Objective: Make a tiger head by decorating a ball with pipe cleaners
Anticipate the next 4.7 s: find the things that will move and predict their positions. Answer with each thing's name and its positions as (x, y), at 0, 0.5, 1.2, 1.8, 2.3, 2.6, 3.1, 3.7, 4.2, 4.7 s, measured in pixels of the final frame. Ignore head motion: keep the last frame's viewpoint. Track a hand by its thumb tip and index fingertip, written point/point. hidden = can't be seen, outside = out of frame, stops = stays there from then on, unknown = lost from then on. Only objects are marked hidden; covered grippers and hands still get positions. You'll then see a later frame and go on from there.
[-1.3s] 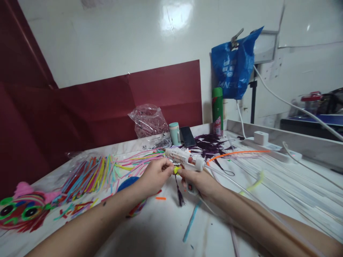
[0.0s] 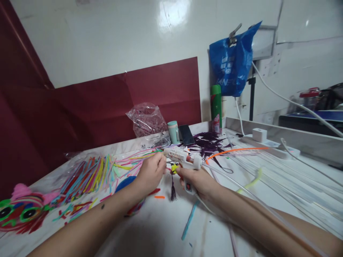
white hot glue gun: (182, 158) (182, 160) (184, 159) (194, 153) (189, 154) (187, 157) (181, 164) (169, 192) (168, 198) (169, 197)
dark tassel with yellow bead: (173, 181) (174, 186) (177, 186) (182, 190) stops
blue tiger head ball with red ears: (129, 192) (129, 192) (129, 192) (129, 192) (129, 192) (133, 195) (141, 189) stops
left hand: (165, 158)/(167, 168) (172, 172)/(176, 173) (171, 166)/(174, 164) (172, 177)/(174, 181) (139, 220)/(142, 207) (125, 213)/(135, 181) (144, 205)/(139, 175) (142, 201)/(130, 177) (144, 203)/(133, 177) (144, 205)/(134, 178)
right hand: (174, 168)/(176, 167) (175, 171)/(178, 176) (175, 168)/(175, 169) (185, 158)/(184, 157) (182, 164)/(182, 165) (182, 167)/(181, 169) (174, 172)/(171, 169) (166, 199)/(163, 201) (165, 207)/(163, 209) unknown

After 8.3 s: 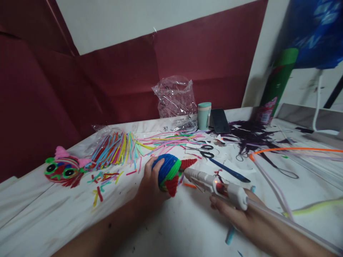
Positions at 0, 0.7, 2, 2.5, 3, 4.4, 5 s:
white hot glue gun: (214, 186) (215, 187) (215, 190) (215, 187) (215, 185) (253, 154) (249, 169)
blue tiger head ball with red ears: (168, 173) (168, 172) (169, 173) (169, 172) (169, 173) hidden (159, 165)
right hand: (214, 195)/(213, 204) (213, 194)/(214, 206) (213, 199)/(211, 206) (214, 196)/(213, 204) (213, 194)/(212, 202) (258, 160)/(261, 162) (267, 179)/(258, 171)

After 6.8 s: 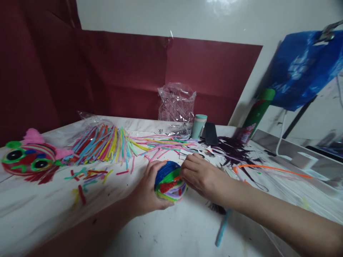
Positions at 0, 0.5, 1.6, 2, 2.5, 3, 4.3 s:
right hand: (180, 177)/(185, 183) (182, 179)/(180, 184) (189, 184)/(181, 183) (183, 188)/(178, 191) (183, 190)/(178, 191) (200, 186)/(189, 185) (184, 194)/(179, 192)

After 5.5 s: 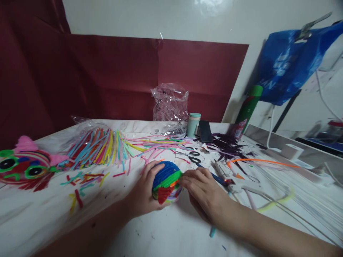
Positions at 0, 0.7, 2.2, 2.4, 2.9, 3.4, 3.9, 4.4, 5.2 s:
blue tiger head ball with red ears: (167, 181) (169, 185) (168, 184) (168, 183) (166, 183) (160, 172) (161, 172) (168, 178) (168, 179)
short orange pipe cleaner piece: (174, 184) (178, 188) (175, 184) (175, 184) (169, 174) (163, 165) hidden hidden (171, 170)
left hand: (167, 200)/(166, 166) (169, 207)/(169, 170) (167, 205)/(166, 167) (166, 205)/(166, 168) (168, 206)/(167, 168) (165, 191)/(153, 156) (160, 183)/(157, 161) (163, 187)/(161, 158) (166, 194)/(161, 161)
right hand: (190, 190)/(177, 187) (186, 175)/(186, 181) (188, 161)/(184, 166) (191, 166)/(184, 170) (181, 190)/(174, 193) (198, 156)/(204, 167) (178, 178)/(179, 162) (175, 191)/(171, 166) (173, 194)/(173, 164)

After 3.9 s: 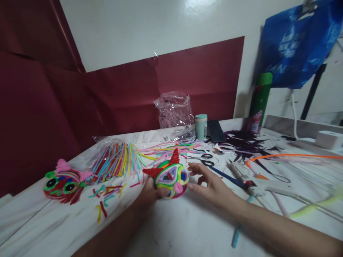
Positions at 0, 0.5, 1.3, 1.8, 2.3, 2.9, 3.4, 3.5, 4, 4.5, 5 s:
blue tiger head ball with red ears: (171, 179) (177, 185) (179, 186) (177, 188) (179, 190) (180, 192) (183, 192) (182, 192) (180, 189) (183, 192) (184, 193)
short orange pipe cleaner piece: hidden hidden (181, 177) (180, 181) (182, 186) (188, 193) (192, 198) (192, 198) (189, 198) hidden hidden
left hand: (170, 191)/(167, 169) (172, 194)/(170, 165) (177, 201)/(171, 168) (179, 204)/(171, 170) (182, 207)/(173, 172) (184, 212)/(174, 174) (185, 216)/(179, 177) (185, 213)/(179, 176) (181, 208)/(178, 177) (186, 212)/(183, 178) (187, 212)/(184, 180)
right hand: (187, 184)/(187, 168) (184, 198)/(180, 173) (184, 201)/(182, 170) (194, 188)/(186, 183) (194, 193)/(185, 188) (193, 201)/(185, 197) (203, 178)/(207, 186) (203, 178)/(207, 187) (193, 190)/(190, 182) (193, 196)/(187, 180) (194, 196)/(187, 180)

